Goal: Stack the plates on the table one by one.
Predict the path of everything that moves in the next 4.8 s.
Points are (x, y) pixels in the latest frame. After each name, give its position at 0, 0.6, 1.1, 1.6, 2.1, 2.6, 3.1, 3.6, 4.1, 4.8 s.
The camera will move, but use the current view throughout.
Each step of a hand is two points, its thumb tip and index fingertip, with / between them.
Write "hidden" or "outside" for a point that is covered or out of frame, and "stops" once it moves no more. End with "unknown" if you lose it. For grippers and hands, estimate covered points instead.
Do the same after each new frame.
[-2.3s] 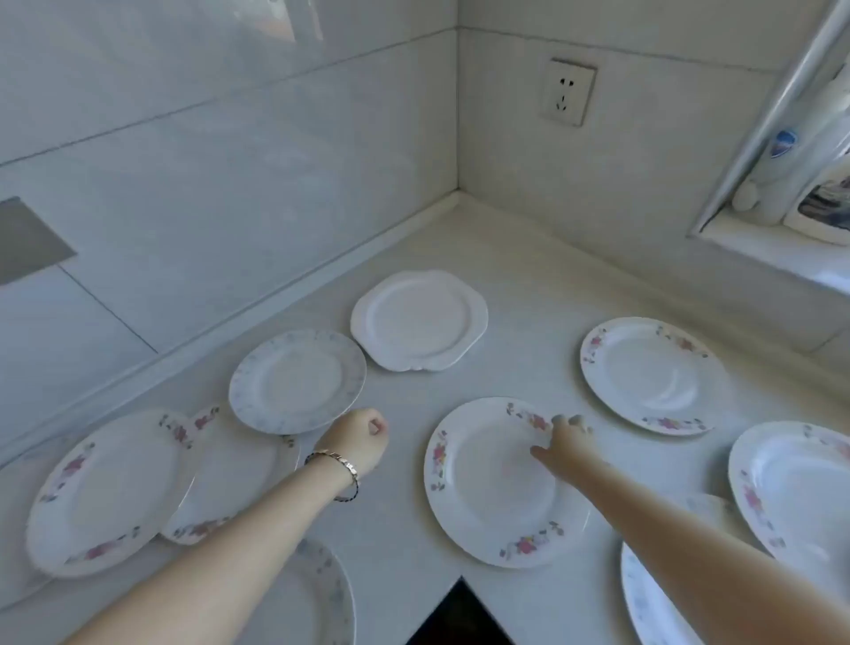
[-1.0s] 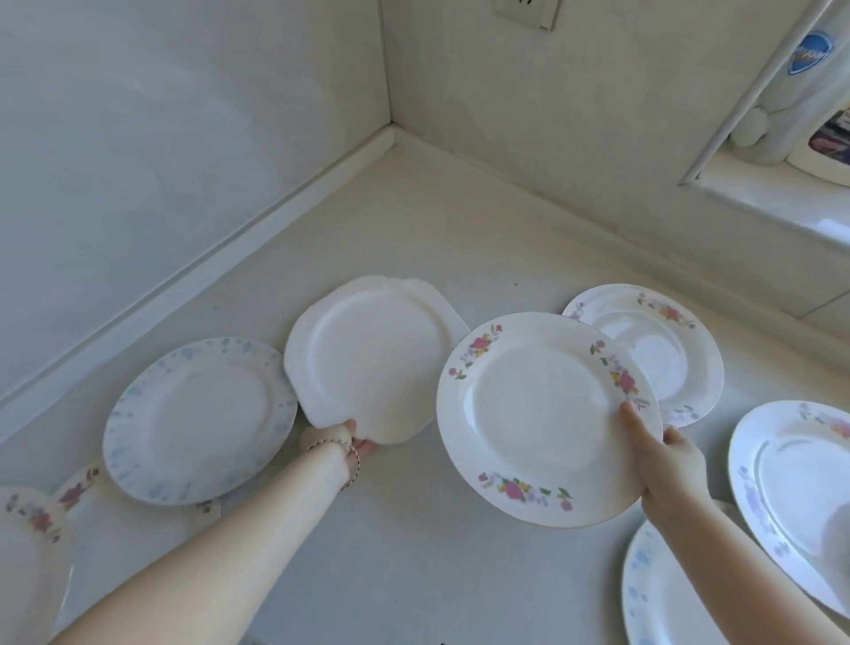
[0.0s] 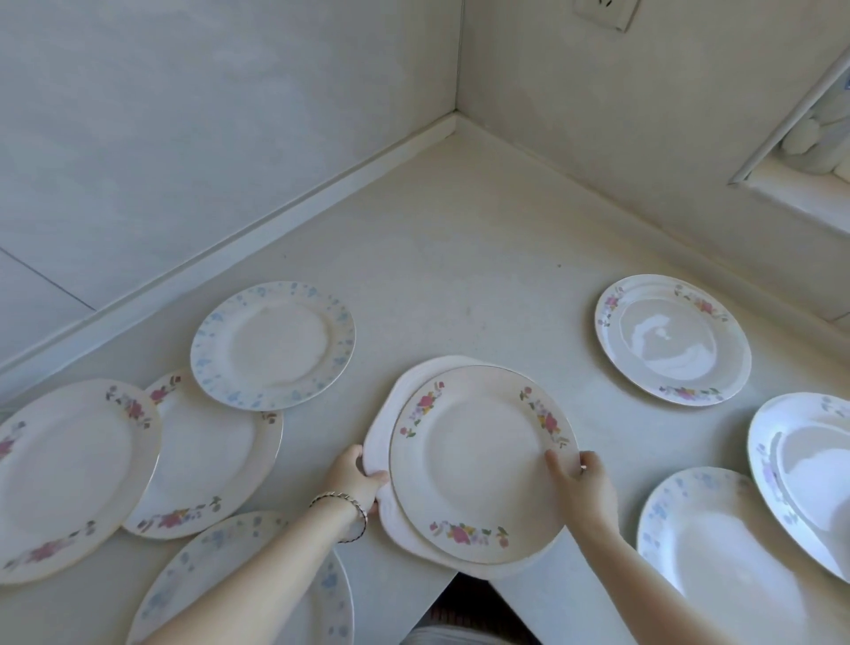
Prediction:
white scalloped plate: (458, 465) (464, 471) (422, 384) stops
blue floral plate: (272, 344) (272, 344) (273, 342) (435, 425) (481, 485) (472, 471) (474, 470) (468, 471) (434, 537) hidden
pink floral plate: (672, 339) (672, 339) (672, 339) (672, 339) (672, 339) (672, 339) (672, 339) (656, 332) (497, 445) (474, 476)
left hand: (385, 477)/(379, 465) (375, 493)/(378, 475) (280, 389)/(291, 375) (364, 468)/(373, 450) (409, 499)/(396, 508) (394, 459)/(380, 444) (413, 420)/(394, 407) (412, 417)/(392, 407) (429, 402)/(402, 419) (400, 443)/(376, 457)
right hand: (550, 449)/(560, 465) (537, 460)/(562, 444) (554, 466)/(581, 452) (559, 426)/(557, 415) (553, 473)/(570, 450) (537, 468)/(565, 440) (566, 411)/(568, 424) (632, 369)/(642, 362) (571, 502)/(559, 483) (545, 482)/(576, 521)

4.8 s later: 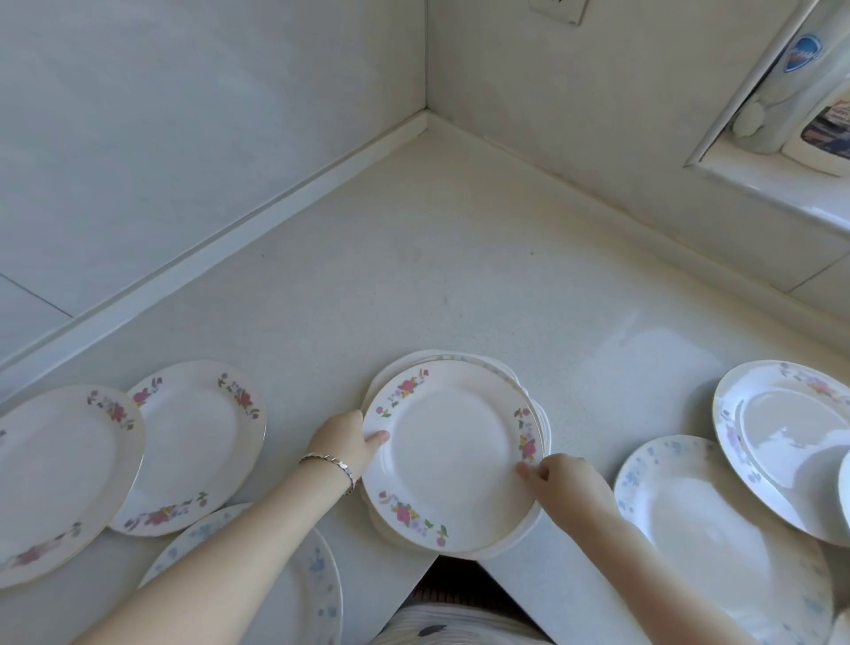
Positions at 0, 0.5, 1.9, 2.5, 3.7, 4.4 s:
pink floral plate: (453, 455) (456, 448) (419, 459) hidden hidden hidden
blue floral plate: (259, 592) (259, 592) outside (431, 466) (452, 449) (452, 449)
pink floral plate: (53, 481) (53, 481) (53, 481) (53, 481) (25, 485) (192, 430)
left hand: (381, 428)/(358, 442) (377, 417)/(366, 400) (105, 595)/(124, 620) (339, 472)/(340, 482) (81, 517)/(91, 506) (170, 506)/(159, 500)
right hand: (522, 457)/(551, 491) (512, 440)/(535, 412) (283, 533)/(292, 527) (489, 425)/(503, 397) (372, 435)/(367, 415) (305, 400)/(321, 389)

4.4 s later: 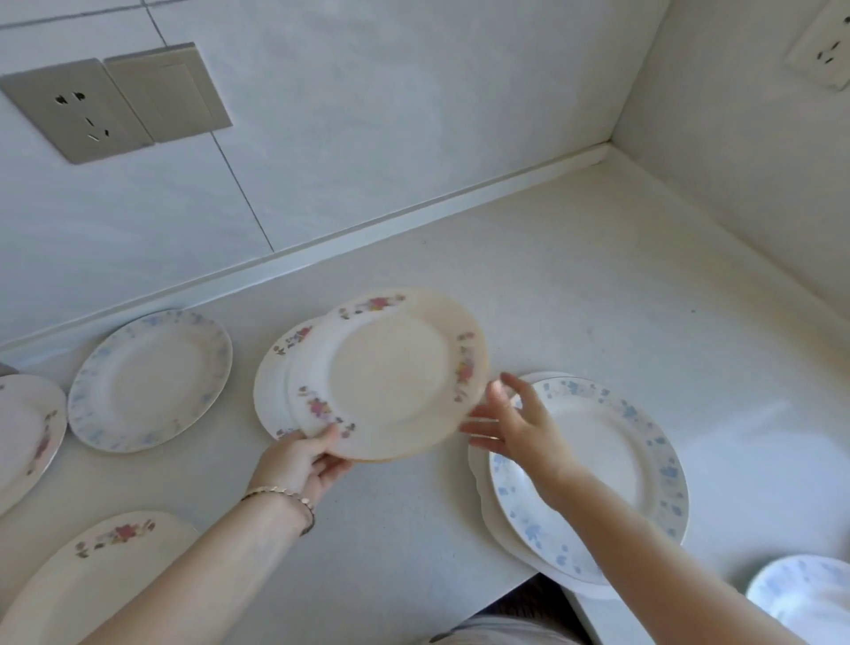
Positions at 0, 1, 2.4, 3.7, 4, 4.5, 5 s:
pink floral plate: (388, 374) (599, 483) (581, 475) hidden hidden hidden hidden
pink floral plate: (282, 379) (282, 379) (339, 381) (603, 482) (601, 479) (591, 475) (583, 457)
left hand: (339, 431)/(338, 423) (415, 458)/(429, 461) (340, 424)/(338, 425) (521, 485)/(493, 487) (516, 435)/(509, 413) (486, 425)/(492, 425) (219, 436)/(224, 435)
right hand: (483, 381)/(486, 377) (680, 482)/(684, 523) (675, 476)/(669, 453) (661, 478)/(687, 470) (666, 458)/(677, 438) (672, 462)/(669, 437) (397, 397)/(382, 401)

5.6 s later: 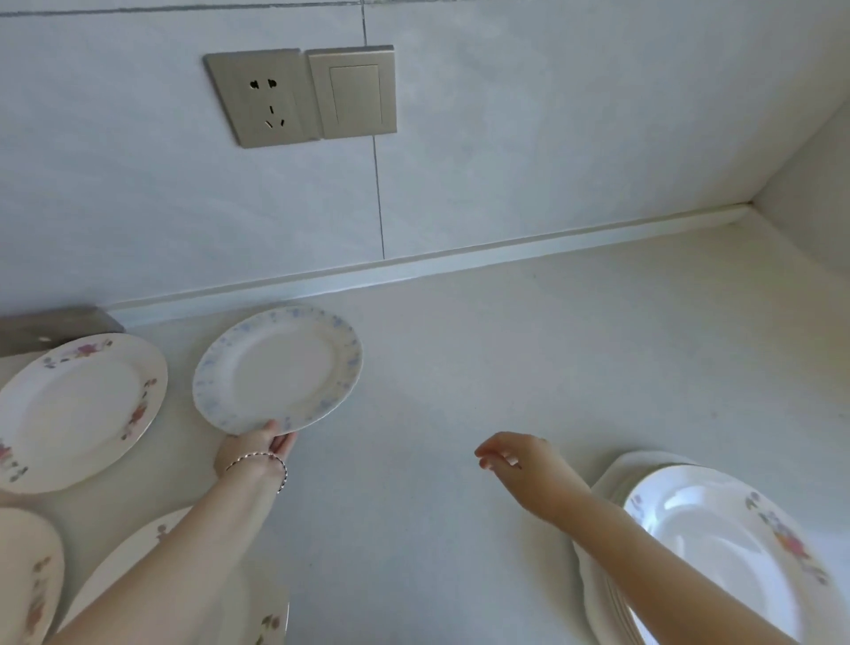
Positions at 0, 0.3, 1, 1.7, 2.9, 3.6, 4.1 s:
blue floral plate: (278, 371) (468, 407) (777, 618) (765, 619) (665, 603) stops
pink floral plate: (179, 598) (179, 598) (179, 598) (179, 598) (179, 598) (198, 598) (268, 551)
pink floral plate: (16, 579) (16, 579) (16, 579) (16, 579) (16, 579) outside (0, 584)
left hand: (281, 418)/(272, 406) (404, 462)/(404, 439) (646, 565)/(637, 553) (641, 502)/(616, 480) (158, 594)/(177, 588) outside outside
right hand: (489, 454)/(469, 456) (571, 436)/(577, 409) (847, 628)/(841, 618) outside/(833, 572) (318, 547)/(326, 527) (278, 521)/(274, 527) (358, 497)/(352, 496)

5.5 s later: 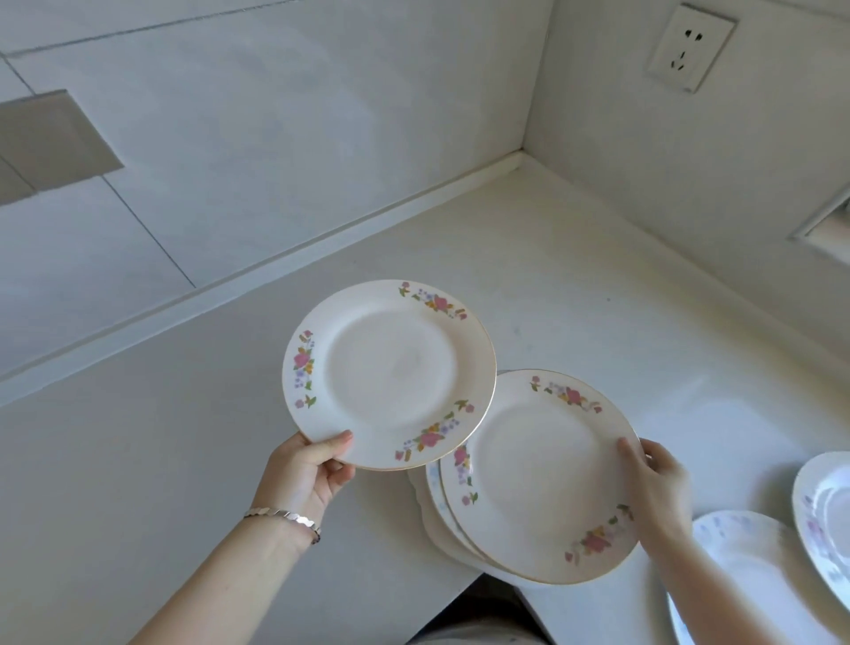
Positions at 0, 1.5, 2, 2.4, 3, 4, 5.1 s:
pink floral plate: (389, 374) (535, 478) (529, 475) (530, 464) (518, 506) stops
pink floral plate: outside outside outside outside outside outside (581, 459)
left hand: (352, 437)/(348, 424) (468, 506)/(444, 517) (440, 429)/(429, 410) (432, 430)/(430, 403) (241, 501)/(250, 497) outside (487, 452)/(476, 452)
right hand: (623, 440)/(613, 442) (595, 456)/(618, 436) (615, 440)/(603, 420) (608, 436)/(599, 414) (327, 451)/(321, 444) (131, 508)/(103, 520) (631, 477)/(645, 466)

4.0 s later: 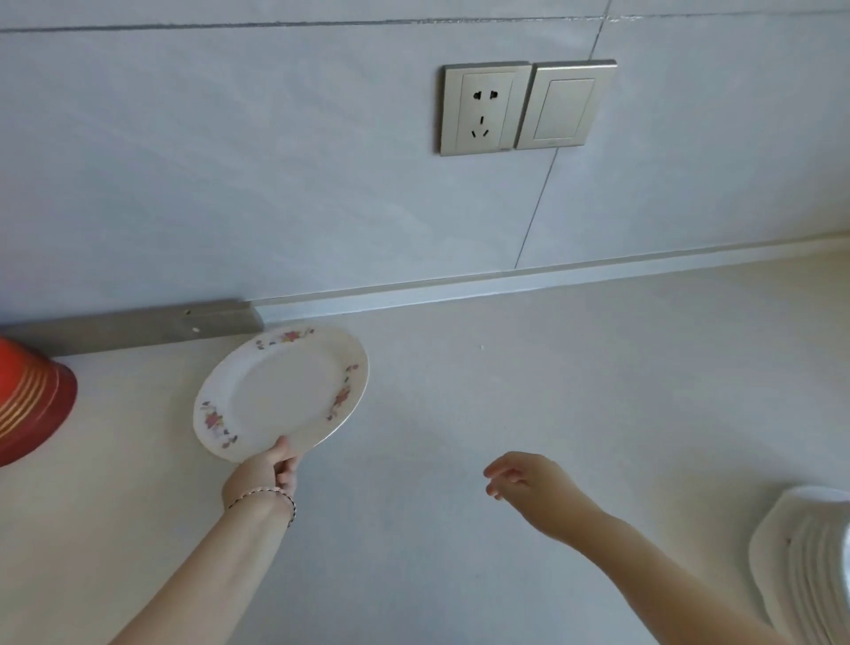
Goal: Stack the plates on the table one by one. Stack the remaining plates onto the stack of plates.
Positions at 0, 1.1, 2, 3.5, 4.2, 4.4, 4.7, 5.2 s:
pink floral plate: (282, 392) outside outside outside outside outside outside hidden
left hand: (290, 440)/(287, 445) outside outside outside outside outside outside outside
right hand: (495, 478)/(481, 482) outside outside outside outside outside outside outside

